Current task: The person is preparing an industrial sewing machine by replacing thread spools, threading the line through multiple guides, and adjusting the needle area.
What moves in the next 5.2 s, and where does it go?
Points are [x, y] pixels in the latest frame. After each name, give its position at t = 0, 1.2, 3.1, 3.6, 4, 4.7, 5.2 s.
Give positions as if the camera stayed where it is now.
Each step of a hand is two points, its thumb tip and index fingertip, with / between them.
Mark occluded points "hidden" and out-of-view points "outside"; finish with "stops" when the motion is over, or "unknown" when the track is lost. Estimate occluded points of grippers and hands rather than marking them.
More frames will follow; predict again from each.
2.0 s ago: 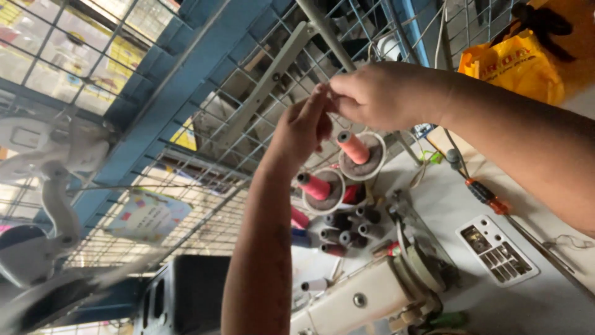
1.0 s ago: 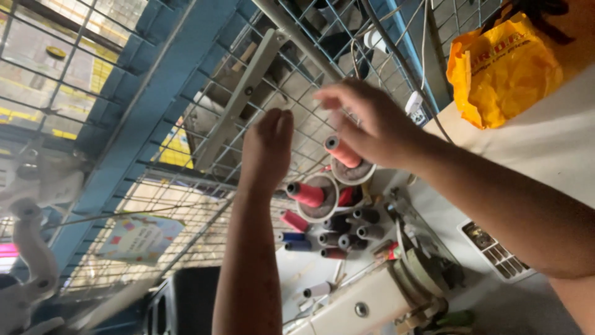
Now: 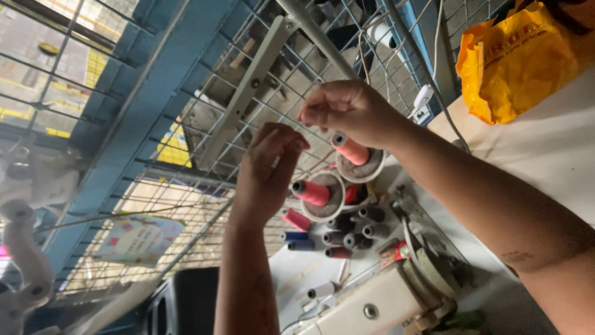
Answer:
green thread snips: hidden hidden hidden [476, 262] [347, 142] [345, 152] [344, 158]
thin sewing thread strand: [304, 132] [293, 139] hidden hidden [302, 147] [306, 148] [308, 148]
left hand: [300, 141]/[307, 144] [277, 141]/[290, 143] unknown
right hand: [304, 118]/[303, 117] [299, 139]/[295, 137] [466, 325]/[449, 308] [499, 274]/[474, 266] [324, 162]/[322, 144] [346, 158]/[349, 162] [332, 166]/[340, 157]

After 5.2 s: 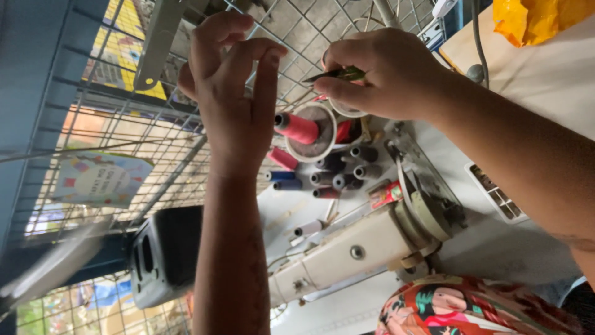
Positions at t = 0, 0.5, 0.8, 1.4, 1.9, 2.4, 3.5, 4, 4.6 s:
green thread snips: [338, 74] [406, 89] [399, 85] [331, 80] [468, 257] [442, 254] [448, 250] stops
thin sewing thread strand: [286, 51] [275, 61] [281, 55] [271, 56] hidden hidden hidden hidden hidden
left hand: [275, 53]/[283, 54] [266, 66]/[276, 63] [270, 61]/[278, 59] [262, 61]/[271, 60] [325, 218]/[301, 197] [388, 328]/[388, 320] [381, 334]/[379, 332] outside [382, 324]/[383, 321]
right hand: [322, 86]/[333, 74] [407, 100]/[410, 96] [391, 104]/[393, 87] [321, 93]/[337, 87] [465, 271]/[459, 261] [443, 262]/[434, 248] [391, 291]/[389, 290] [466, 198]/[469, 191] [469, 208]/[464, 192]

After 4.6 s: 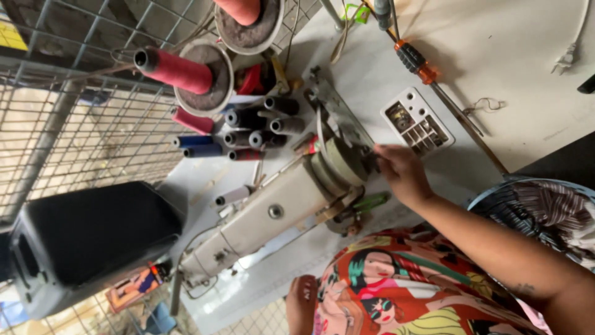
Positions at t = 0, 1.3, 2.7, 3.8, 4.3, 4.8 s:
green thread snips: [368, 203] [368, 203] [368, 203] [368, 203] [359, 213] [428, 177]
left hand: [313, 283]/[314, 280] [306, 265]/[306, 259] [475, 287]/[478, 277] [398, 178]/[405, 170] [412, 197]/[421, 199] [423, 211]/[432, 213]
right hand: [379, 161]/[374, 146] [325, 64]/[327, 66] [468, 200]/[451, 206] [439, 198]/[434, 191] [363, 213]/[364, 207] [429, 185]/[429, 170]

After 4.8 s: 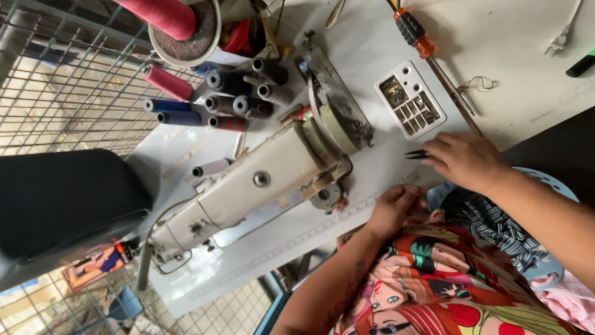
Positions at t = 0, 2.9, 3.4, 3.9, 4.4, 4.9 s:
green thread snips: [422, 154] [451, 115] stops
right hand: [423, 162]/[424, 146] [388, 140]/[382, 139] [381, 138]/[377, 136] [364, 125]/[367, 125] [382, 139]/[377, 139] [364, 125]/[363, 127]

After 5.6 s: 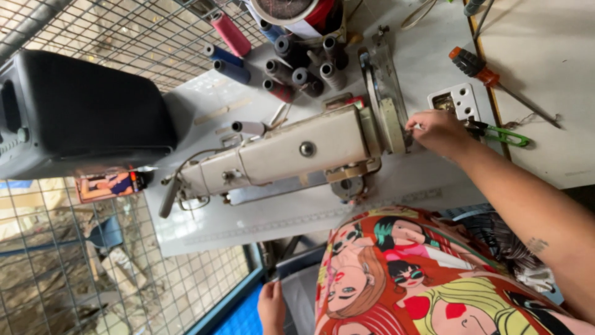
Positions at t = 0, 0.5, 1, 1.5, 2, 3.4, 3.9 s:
left hand: [278, 284]/[280, 284] [285, 294]/[286, 295] [292, 291]/[293, 293] [296, 295]/[295, 297] [292, 290]/[291, 291] [298, 262]/[297, 262] [297, 282]/[297, 283]
right hand: [415, 128]/[408, 130] [412, 119]/[411, 125] [422, 144]/[418, 132] [418, 140]/[420, 128] [409, 119]/[409, 119] [416, 124]/[421, 126] [420, 157]/[415, 134]

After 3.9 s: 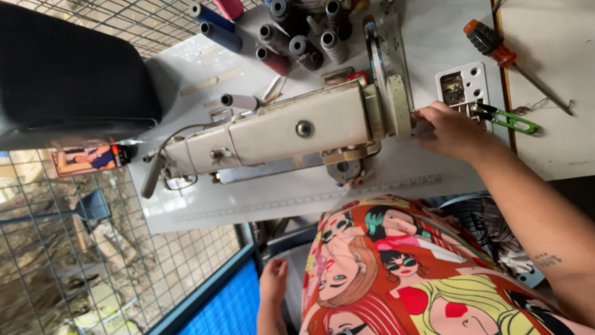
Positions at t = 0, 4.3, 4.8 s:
left hand: [286, 263]/[286, 263] [302, 126]/[309, 120] [295, 152]/[300, 147]

